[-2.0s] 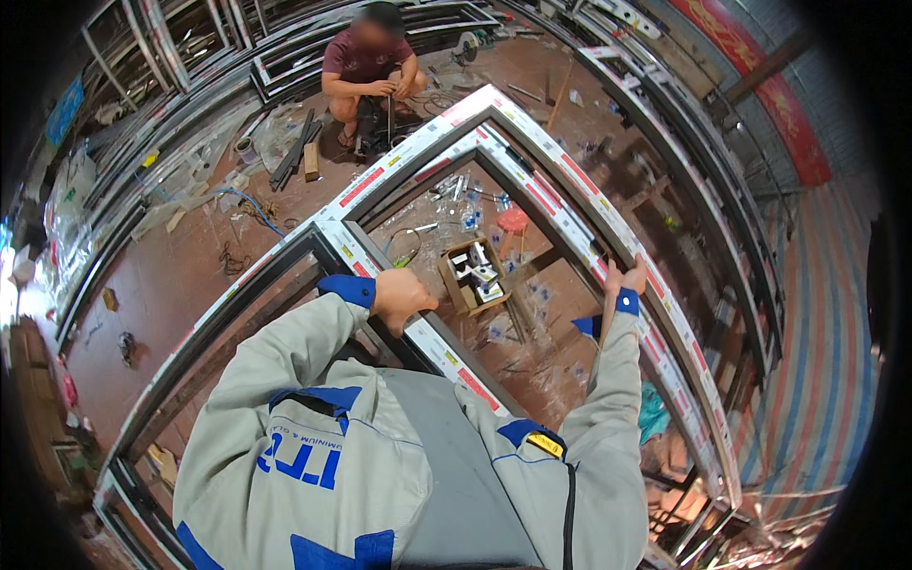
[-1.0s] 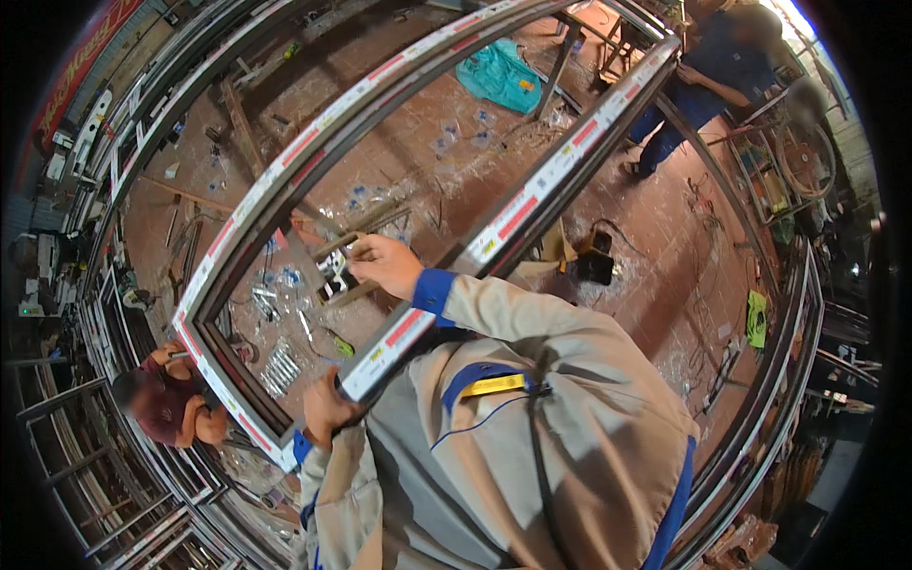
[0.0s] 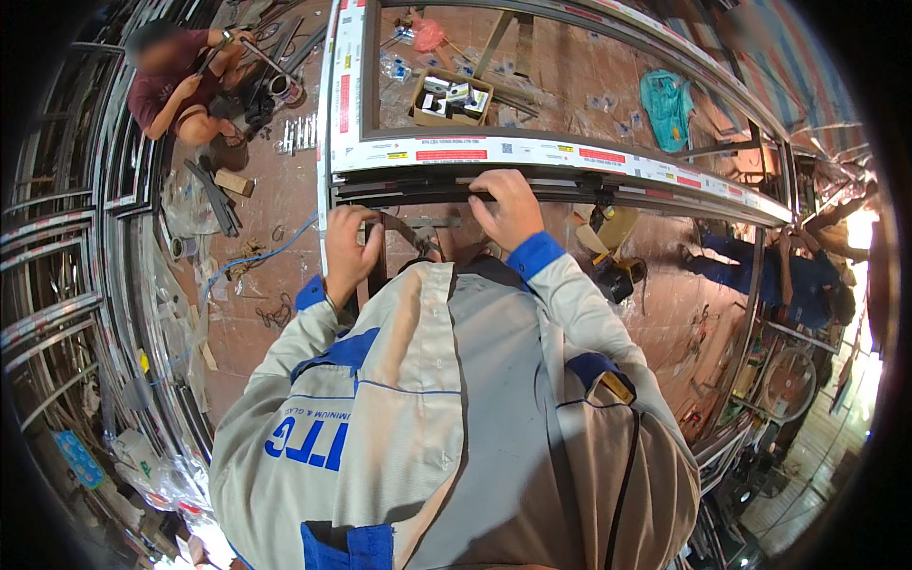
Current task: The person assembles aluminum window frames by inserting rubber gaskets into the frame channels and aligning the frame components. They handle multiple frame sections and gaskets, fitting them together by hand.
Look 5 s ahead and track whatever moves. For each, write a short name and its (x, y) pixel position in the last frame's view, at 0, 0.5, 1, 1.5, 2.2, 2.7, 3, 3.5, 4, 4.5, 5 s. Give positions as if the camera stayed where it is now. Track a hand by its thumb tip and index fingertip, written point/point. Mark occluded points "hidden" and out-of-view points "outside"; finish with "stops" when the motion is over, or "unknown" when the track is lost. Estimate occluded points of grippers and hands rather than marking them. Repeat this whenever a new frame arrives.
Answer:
aluminum window sash with white protective tape: (534, 151) (536, 147) (536, 147) (527, 143) (514, 154) (552, 157) (557, 156) (554, 142) (533, 136) (558, 147) (556, 144)
left hand: (378, 223)/(374, 214) (415, 212)/(388, 182) (423, 208)/(394, 192) (420, 211)/(390, 183) (432, 180)/(398, 174) (429, 187)/(380, 176) (421, 184)/(372, 178) (417, 184)/(370, 175) (425, 185)/(380, 176) (414, 185)/(367, 172) (409, 186)/(359, 170)
right hand: (475, 202)/(477, 189) (461, 193)/(455, 167) (465, 214)/(453, 203) (451, 190)/(450, 180) (457, 181)/(454, 178) (518, 204)/(538, 197) (551, 196)/(580, 192) (641, 190)/(650, 188) (641, 193)/(652, 192) (609, 186)/(623, 180) (608, 193)/(620, 179)

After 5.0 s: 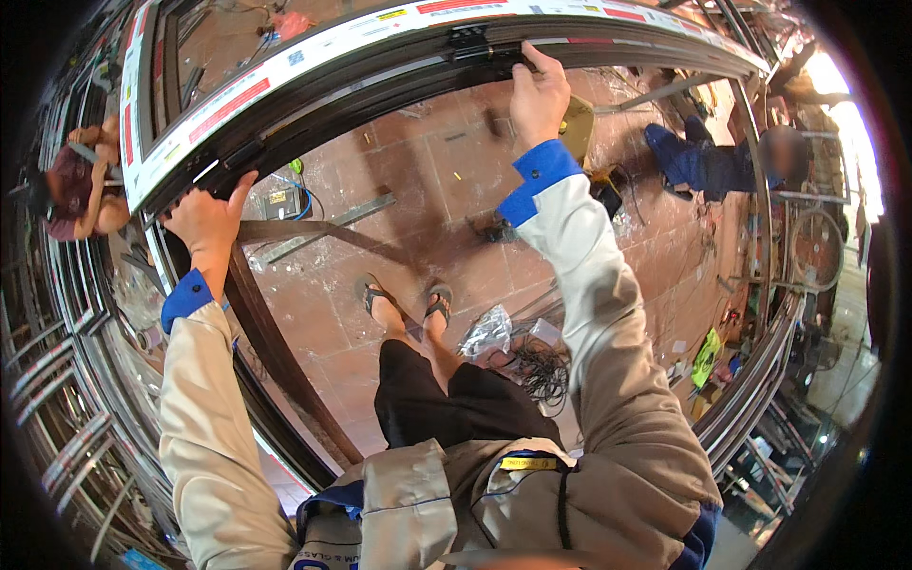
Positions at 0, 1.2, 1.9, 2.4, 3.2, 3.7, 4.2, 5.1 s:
aluminum window sash with white protective tape: (406, 31) (370, 60) (159, 117) (188, 94) (397, 40) (398, 55) (395, 44) (123, 227)
left hand: (255, 176)/(202, 187) (252, 177)/(210, 197) (268, 169)/(224, 167) (273, 168)/(230, 180) (273, 166)/(207, 150) (271, 165)/(211, 146) (275, 164)/(227, 181) (278, 159)/(237, 172)
right hand: (518, 67)/(526, 44) (510, 69)/(531, 50) (395, 162)/(419, 128) (450, 74)/(476, 60) (586, 11)/(576, 28) (575, 11)/(583, 32) (567, 24)/(586, 13) (407, 118)/(441, 107)

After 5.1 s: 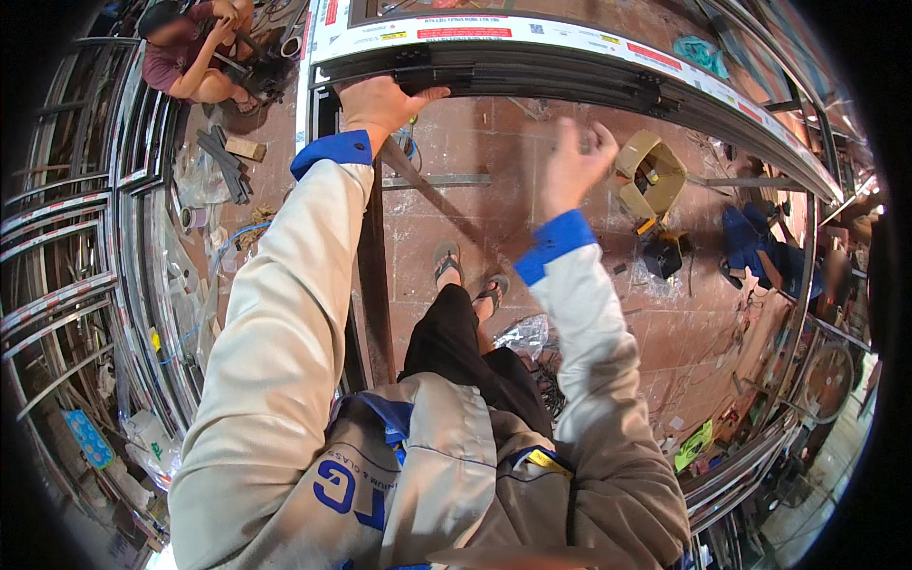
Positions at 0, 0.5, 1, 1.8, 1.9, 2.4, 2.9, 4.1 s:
aluminum window sash with white protective tape: (570, 40) outside hidden (860, 185) hidden hidden hidden hidden
left hand: (445, 94)/(391, 89) (439, 102)/(386, 110) (430, 103)/(383, 111) (370, 156)/(361, 140) (444, 103)/(437, 91) unknown
right hand: (573, 112)/(599, 117) (483, 85)/(505, 7) (497, 89)/(499, 24) (475, 43)/(469, 24) (481, 42)/(475, 23) (558, 128)/(589, 103) (459, 383)/(452, 391) (438, 353)/(429, 356)

